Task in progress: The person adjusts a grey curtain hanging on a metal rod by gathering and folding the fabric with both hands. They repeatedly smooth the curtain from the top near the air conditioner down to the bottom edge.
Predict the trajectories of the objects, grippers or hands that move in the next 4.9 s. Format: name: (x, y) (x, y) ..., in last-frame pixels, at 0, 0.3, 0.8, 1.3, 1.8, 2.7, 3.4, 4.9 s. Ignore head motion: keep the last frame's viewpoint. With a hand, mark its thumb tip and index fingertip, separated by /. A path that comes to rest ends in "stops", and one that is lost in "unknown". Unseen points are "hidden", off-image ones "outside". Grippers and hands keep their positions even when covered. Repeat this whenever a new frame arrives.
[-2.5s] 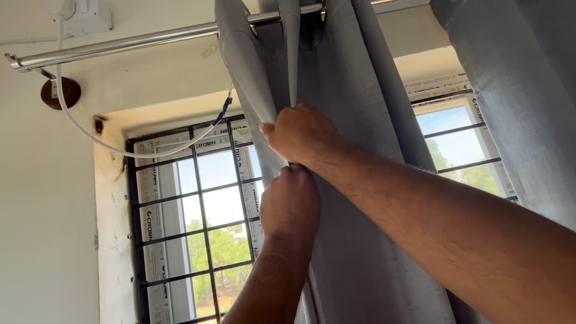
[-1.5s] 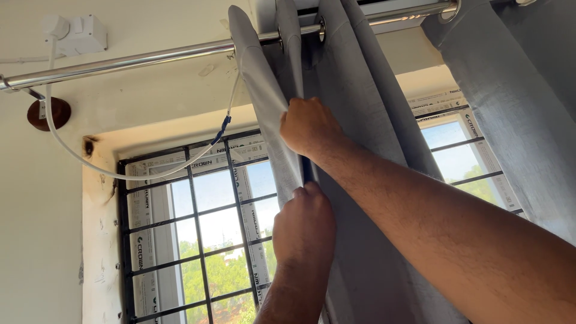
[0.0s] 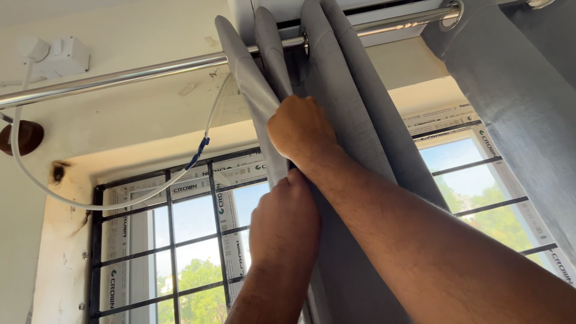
grey eyelet curtain: (342, 171) (330, 172) (323, 184) (316, 178) (303, 165) (293, 154) (290, 151) (300, 148)
left hand: (298, 197)/(295, 194) (287, 203)/(281, 195) (293, 178)/(272, 165) (266, 148)/(250, 138) (261, 115)/(239, 117) (245, 104)/(239, 92) (237, 106)/(238, 94) (242, 117)/(234, 83)
right hand: (280, 118)/(286, 123) (275, 108)/(274, 99) (260, 113)/(258, 103) (251, 113)/(251, 103) (293, 87)/(300, 65) (304, 88)/(293, 70) (276, 94)/(266, 58) (317, 65)/(331, 34)

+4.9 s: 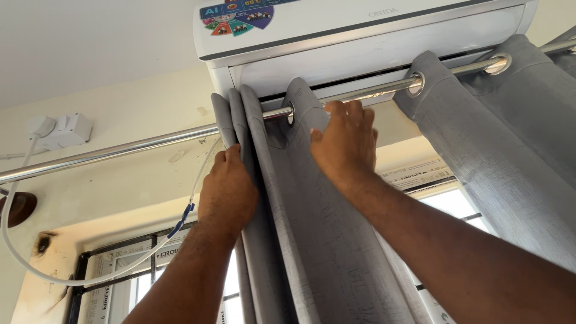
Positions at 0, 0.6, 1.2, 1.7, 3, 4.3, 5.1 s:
grey eyelet curtain: (301, 216) (280, 220) (282, 225) (288, 228) (306, 226) (314, 242) (323, 240)
left hand: (240, 185)/(233, 150) (241, 182)/(238, 149) (257, 181)/(240, 172) (270, 162)/(256, 181) (276, 195)/(267, 197) (301, 210)/(284, 200) (308, 207)/(292, 194)
right hand: (316, 132)/(329, 103) (275, 154)/(266, 138) (270, 163)/(262, 116) (276, 160)/(267, 123) (311, 139)/(282, 91) (285, 177)/(254, 132) (232, 149)/(277, 174)

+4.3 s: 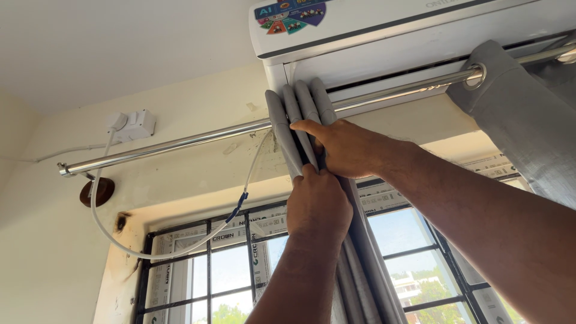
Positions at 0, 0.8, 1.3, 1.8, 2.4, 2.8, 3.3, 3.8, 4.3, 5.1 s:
grey eyelet curtain: (351, 225) (360, 224) (336, 205) (328, 200) (325, 200) (328, 201) (321, 220) (322, 218) (328, 220) (324, 212)
left hand: (339, 195)/(323, 187) (345, 193)/(330, 181) (370, 192)/(342, 170) (367, 227)/(350, 235) (367, 237)/(354, 246) (368, 240)/(347, 247) (375, 247)/(345, 241) (366, 246)/(336, 237) (366, 251)/(337, 247) (346, 250)/(324, 238)
right hand: (325, 164)/(296, 123) (276, 138)/(315, 163) (290, 143)/(307, 132) (300, 152)/(312, 150) (315, 183)/(321, 189) (316, 190)/(326, 197) (288, 178)/(307, 164) (310, 180)/(315, 187) (310, 185)/(318, 192) (285, 189)/(304, 164)

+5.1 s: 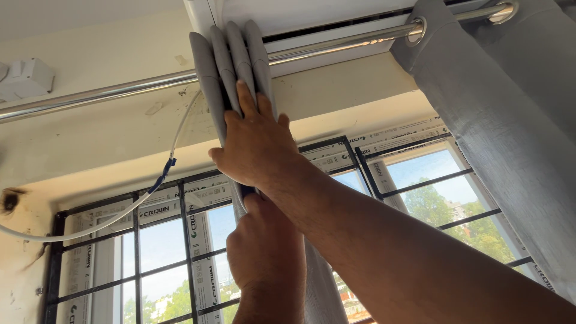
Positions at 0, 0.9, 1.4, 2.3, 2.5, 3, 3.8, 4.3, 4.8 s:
grey eyelet curtain: (261, 180) (245, 151) (256, 176) (262, 193) (264, 195) (268, 194) (271, 178) (270, 180) (270, 203)
left hand: (284, 218)/(260, 207) (276, 227)/(246, 228) (284, 226)/(253, 225) (285, 226)/(272, 229) (288, 223)/(273, 226) (291, 232)/(281, 237) (299, 230)/(283, 227) (305, 249)/(285, 238) (302, 241)/(293, 270)
right hand: (217, 157)/(239, 129) (220, 178)/(235, 172) (230, 178)/(238, 183) (242, 149)/(249, 152) (243, 157)/(253, 161) (259, 180)/(271, 181) (238, 166)/(260, 169) (246, 175)/(265, 192) (248, 179)/(269, 194)

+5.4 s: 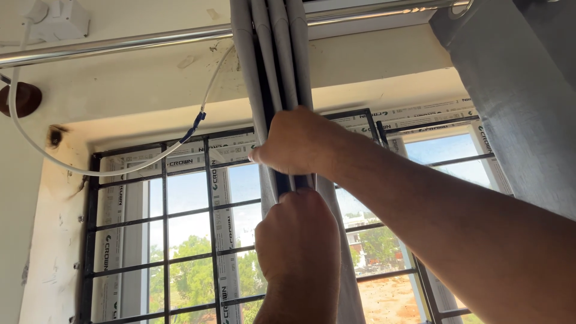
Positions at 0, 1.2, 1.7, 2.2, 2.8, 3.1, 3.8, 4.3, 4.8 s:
left hand: (315, 209)/(303, 224) (333, 230)/(318, 238) (323, 218)/(316, 241) (325, 232)/(319, 251) (347, 263)/(310, 230) (344, 242)/(312, 237) (340, 267)/(307, 246) (357, 285)/(322, 259) (343, 271)/(318, 266)
right hand: (255, 159)/(287, 160) (275, 128)/(300, 145) (272, 150)/(299, 155) (265, 162)/(295, 172) (270, 197)/(292, 212) (272, 185)/(296, 205) (271, 193)/(296, 217) (275, 205)/(298, 234) (273, 221)/(308, 239)

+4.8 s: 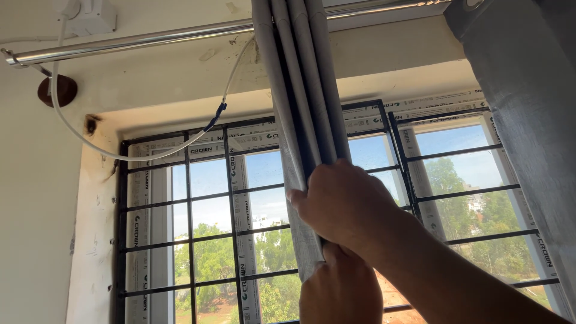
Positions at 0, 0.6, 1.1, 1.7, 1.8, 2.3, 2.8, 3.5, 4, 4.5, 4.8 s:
grey eyelet curtain: (317, 162) (316, 162) (315, 170) (317, 178) (315, 180) (323, 201) (322, 200) (321, 211) (315, 224) (316, 230) (312, 229)
left hand: (359, 249)/(334, 244) (362, 243)/(323, 219) (344, 258)/(338, 274) (340, 250)/(329, 254) (337, 254)/(329, 255) (345, 256)/(338, 261) (340, 261)/(334, 267) (343, 260)/(319, 258) (325, 252)/(321, 263) (311, 255)/(300, 252) (315, 265)/(306, 275)
right hand: (292, 199)/(326, 218) (294, 173)/(320, 194) (295, 198)/(323, 222) (279, 192)/(316, 202) (280, 187)/(311, 192) (302, 190)/(327, 213) (298, 218)/(327, 239) (295, 188)/(318, 207) (287, 207)/(312, 227) (280, 203)/(295, 213) (283, 214)/(296, 230)

